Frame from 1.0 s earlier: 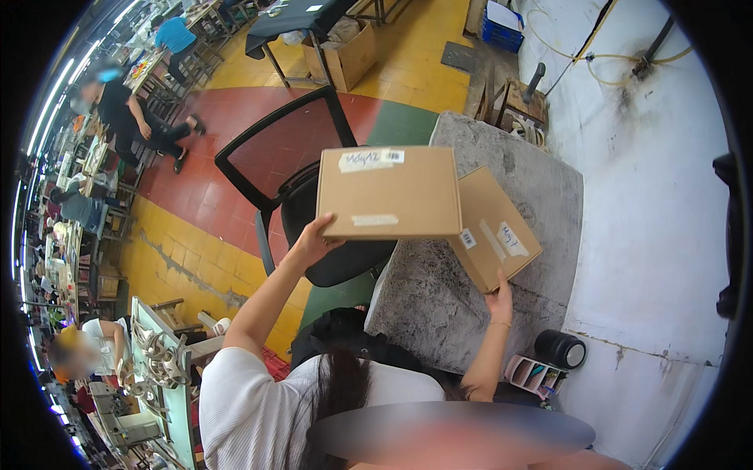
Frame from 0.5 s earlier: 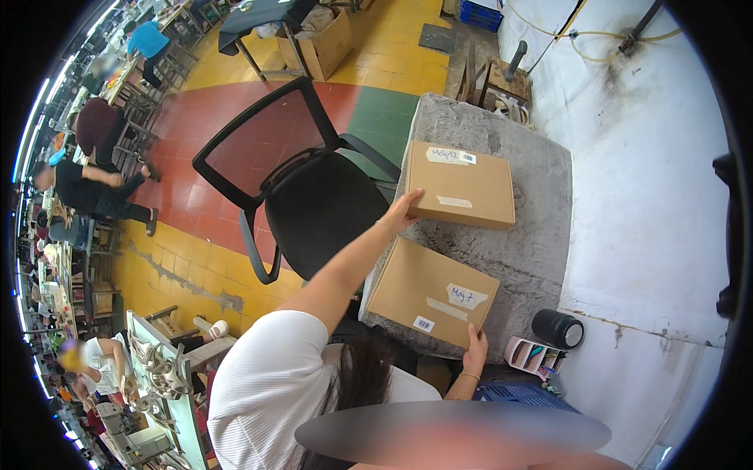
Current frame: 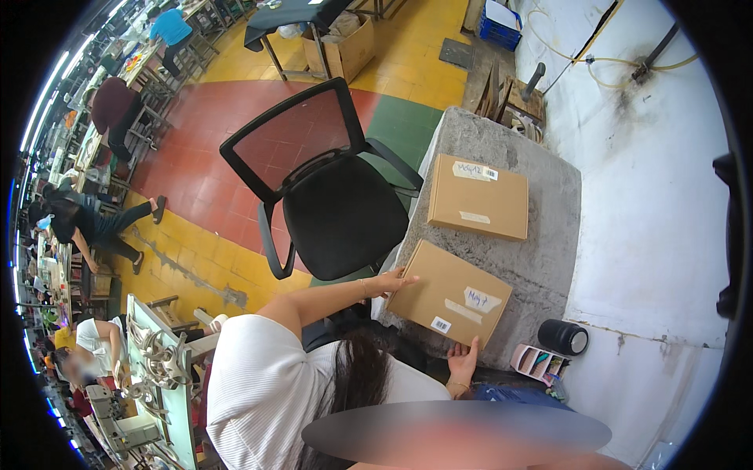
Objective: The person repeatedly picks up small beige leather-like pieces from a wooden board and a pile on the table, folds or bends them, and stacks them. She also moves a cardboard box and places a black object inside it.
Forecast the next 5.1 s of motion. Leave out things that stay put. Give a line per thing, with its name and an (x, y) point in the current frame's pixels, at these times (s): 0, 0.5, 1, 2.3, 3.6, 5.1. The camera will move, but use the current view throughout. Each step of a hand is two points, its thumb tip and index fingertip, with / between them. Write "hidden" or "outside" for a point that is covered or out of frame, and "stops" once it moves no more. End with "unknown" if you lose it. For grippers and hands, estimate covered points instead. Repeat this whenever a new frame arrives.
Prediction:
cardboard box labeled 7: (449, 295) (452, 297) (456, 284) (466, 272) stops
black power adapter with white label: hidden hidden (461, 307) (461, 307) (461, 307) (518, 315)
left hand: (419, 275)/(409, 271) (419, 282)/(406, 270) (375, 266)/(380, 278) (329, 340)/(333, 329) (217, 371)/(233, 359) (118, 285)/(130, 250)
right hand: (478, 338)/(470, 339) (483, 342)/(469, 342) (503, 325)/(504, 294) (363, 351)/(371, 341) (398, 432)/(398, 428) (508, 316)/(526, 319)

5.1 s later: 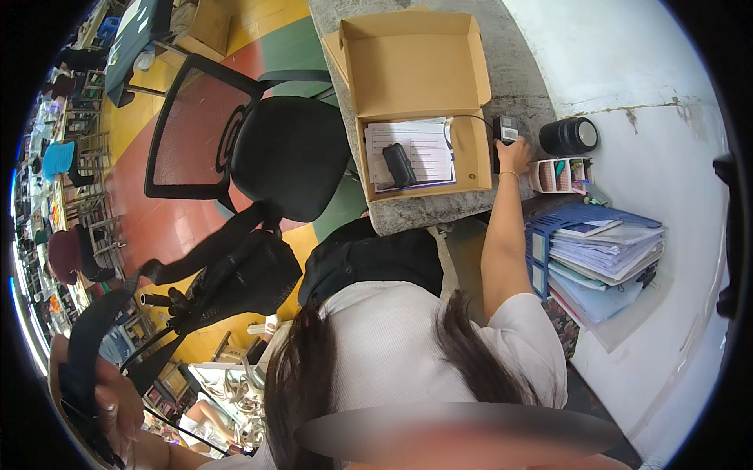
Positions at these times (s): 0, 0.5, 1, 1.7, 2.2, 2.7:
small black plastic case: (399, 166) (396, 154) (393, 181) (439, 193) (496, 276) (563, 164)
black mesh pouch with strap: (235, 280) (267, 230) (365, 178) (450, 140) (444, 148) (525, 148)
left hand: (90, 368)/(92, 335) (30, 260)/(64, 219) (451, 61)/(464, 99) (522, 214)/(528, 217) (506, 224)/(514, 215) (555, 140)/(563, 146)
right hand: (499, 143)/(520, 136) (389, 168)/(402, 136) (388, 170)/(379, 148) (463, 209)/(451, 199) (481, 272)/(505, 253) (569, 208)/(612, 193)

